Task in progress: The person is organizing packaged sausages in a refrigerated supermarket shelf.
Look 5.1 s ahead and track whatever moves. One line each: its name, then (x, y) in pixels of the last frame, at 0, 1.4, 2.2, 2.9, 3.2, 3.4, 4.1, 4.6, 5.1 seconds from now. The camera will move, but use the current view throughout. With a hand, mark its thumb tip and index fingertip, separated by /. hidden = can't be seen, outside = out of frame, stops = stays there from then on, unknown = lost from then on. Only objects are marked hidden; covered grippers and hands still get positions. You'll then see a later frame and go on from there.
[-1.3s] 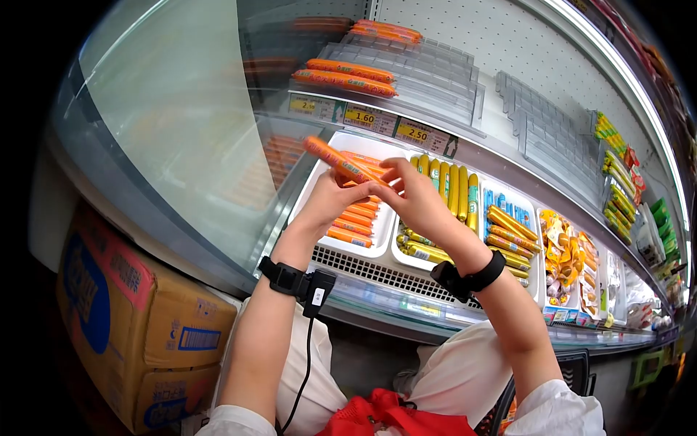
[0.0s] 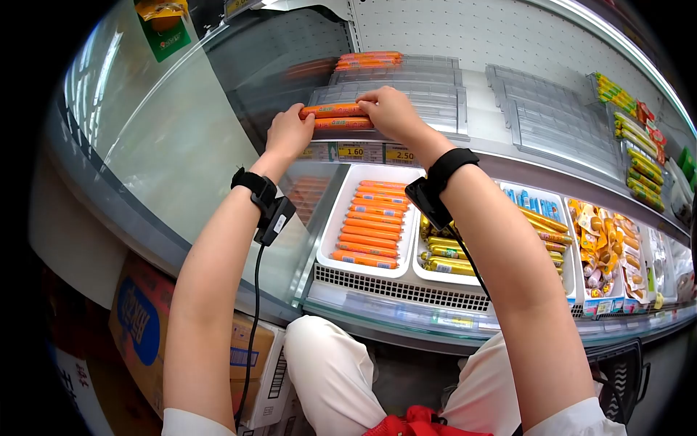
orange sausage: hidden hidden (386, 233) (381, 206) (359, 185) (322, 92) (341, 99) stops
left hand: (312, 112)/(300, 105) (362, 179)/(362, 176) (375, 240)/(380, 237) (357, 200)/(359, 198) (327, 187)/(347, 183) (326, 187)/(350, 181) (342, 177)/(362, 177) unknown
right hand: (359, 100)/(359, 98) (366, 215)/(373, 211) (421, 218)/(420, 210) (411, 191)/(412, 205) (386, 180)/(385, 178) (365, 91)/(363, 92) (368, 99)/(374, 92) (375, 100)/(371, 88) (358, 190)/(353, 186)

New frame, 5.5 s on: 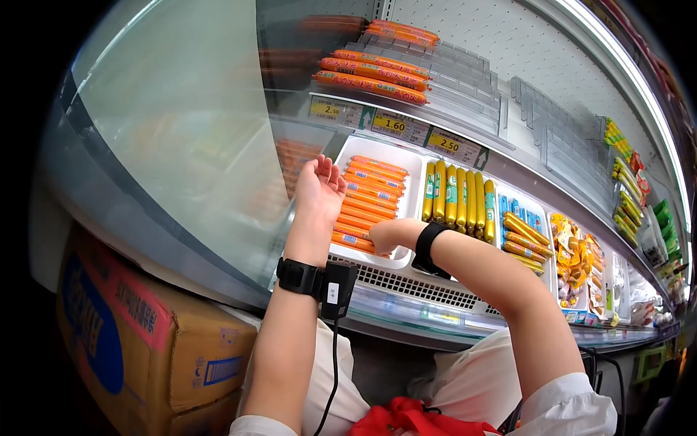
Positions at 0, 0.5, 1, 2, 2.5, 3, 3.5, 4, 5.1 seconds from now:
orange sausage: (351, 231) (352, 231) (356, 226) (404, 131) (367, 61) (366, 60) (378, 62) stops
left hand: (317, 158)/(322, 156) (320, 154)/(325, 151) (314, 154)/(318, 152) (353, 135)/(386, 127) (265, 122)/(302, 107) (267, 125)/(299, 113) (271, 122)/(299, 116) (273, 121)/(300, 116) (355, 201)/(348, 196)
right hand: (381, 245)/(382, 243) (386, 251)/(386, 251) (376, 229)/(385, 226) (449, 154)/(454, 133) (400, 65)/(397, 61) (410, 55)/(412, 52) (428, 87)/(434, 99) (436, 102)/(434, 105) (374, 245)/(377, 238)

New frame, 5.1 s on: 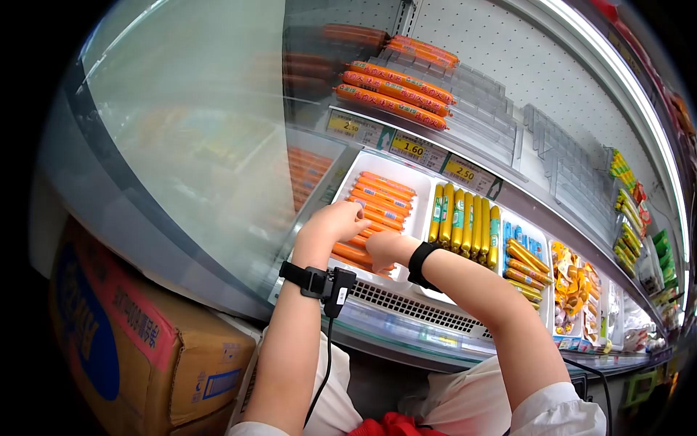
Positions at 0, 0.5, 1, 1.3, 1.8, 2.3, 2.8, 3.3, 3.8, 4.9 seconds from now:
orange sausage: (353, 253) (410, 213) (474, 191) (472, 91) (417, 75) (405, 71) stops
orange sausage: hidden (365, 242) (365, 242) (365, 242) (365, 242) (365, 242) (365, 242) (359, 240) (357, 233) (433, 206)
left hand: (364, 219)/(357, 214) (381, 188)/(380, 194) (398, 175)/(404, 180) (387, 161)/(390, 169) (386, 161)/(388, 171) (389, 163)/(390, 172) (381, 160)/(383, 170) (373, 193)/(361, 195) (364, 190)/(355, 189) (449, 218)/(449, 194)
right hand: (378, 264)/(382, 257) (444, 214)/(440, 243) (505, 222)/(498, 215) (495, 101)/(496, 105) (448, 89)/(447, 87) (453, 88)/(431, 75) (470, 68)/(459, 61) (389, 245)/(388, 244) (380, 237)/(383, 231) (479, 239)/(486, 214)

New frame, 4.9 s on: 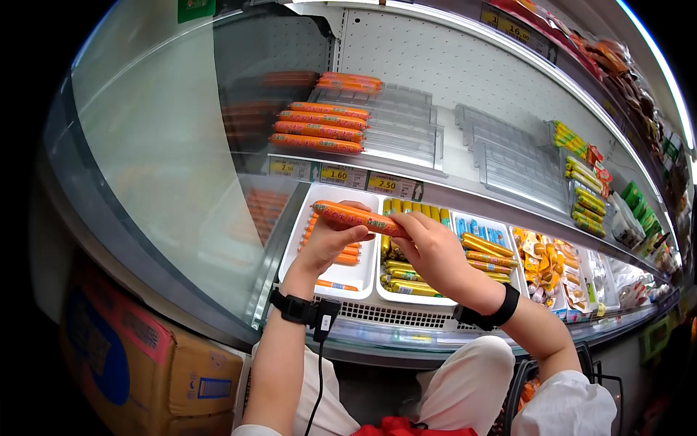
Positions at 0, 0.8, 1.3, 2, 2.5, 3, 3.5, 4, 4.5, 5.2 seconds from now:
orange sausage: (359, 219) (320, 110) (320, 110) (326, 112) stops
orange sausage: hidden hidden hidden (324, 231) (322, 248) (323, 249) (347, 237) (354, 201) (367, 106) (325, 102)
left hand: (367, 225)/(368, 206) (323, 193)/(335, 183) (320, 183)/(332, 179) (303, 193)/(305, 198) (311, 228)/(307, 227) (311, 229)/(307, 227) (335, 229)/(336, 221) (311, 189)/(316, 192) (303, 181)/(311, 191) (301, 180)/(308, 187)
right hand: (397, 237)/(397, 215) (347, 111)/(342, 102) (355, 111)/(345, 103) (354, 251)/(348, 246) (329, 258)/(326, 253) (331, 264)/(329, 258) (359, 228)/(356, 247) (392, 196)/(393, 192) (393, 110)/(398, 113) (341, 101)/(329, 96)

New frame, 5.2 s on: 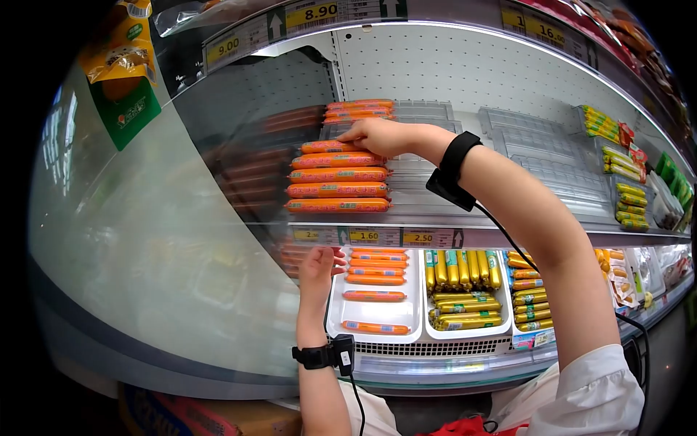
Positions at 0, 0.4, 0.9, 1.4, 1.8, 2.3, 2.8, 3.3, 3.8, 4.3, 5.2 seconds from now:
orange sausage: (375, 295) (375, 295) (375, 295) (375, 295) (375, 295) (365, 296) (364, 299) (422, 274) (385, 279) (342, 144) (341, 146)
left hand: (328, 244)/(338, 246) (328, 244)/(337, 246) (328, 244)/(337, 247) (328, 243)/(338, 247) (325, 243)/(333, 247) (342, 260)/(338, 260) (346, 272)/(342, 273) (389, 284)/(397, 271) (357, 265)/(366, 274) (331, 263)/(368, 255) (335, 249)/(349, 249)
right hand: (352, 142)/(338, 137) (320, 143)/(317, 139) (313, 136)/(313, 135) (379, 144)/(365, 137) (376, 138)/(361, 129) (379, 296)/(377, 291) (378, 307)/(375, 296) (418, 276)/(428, 258) (428, 294)/(422, 278) (386, 150)/(381, 135) (369, 290)/(363, 284)

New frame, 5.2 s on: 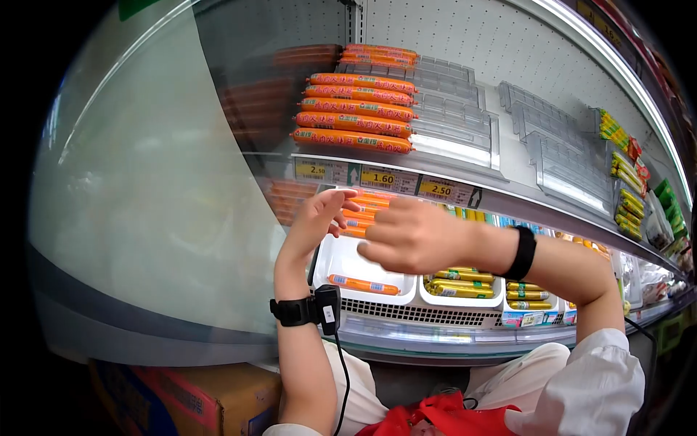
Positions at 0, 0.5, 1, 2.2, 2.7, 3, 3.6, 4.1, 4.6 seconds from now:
orange sausage: (356, 232) (363, 232) (366, 229) (513, 165) (429, 94) (416, 94) hidden hidden hidden
left hand: (344, 189)/(356, 193) (343, 217)/(338, 214) (348, 213)/(346, 209) (433, 236)/(423, 194) (434, 238)/(430, 207) (421, 227)/(419, 201) (399, 213)/(404, 213) (426, 85)/(421, 87) (420, 89)/(412, 84)
right hand: (382, 238)/(377, 231) (366, 228)/(367, 221) (368, 240)/(368, 237) (547, 197)/(553, 188) (464, 97)/(454, 89) (441, 95)/(426, 97) (523, 200)/(520, 159) (517, 297)/(514, 280) (524, 306)/(520, 290)

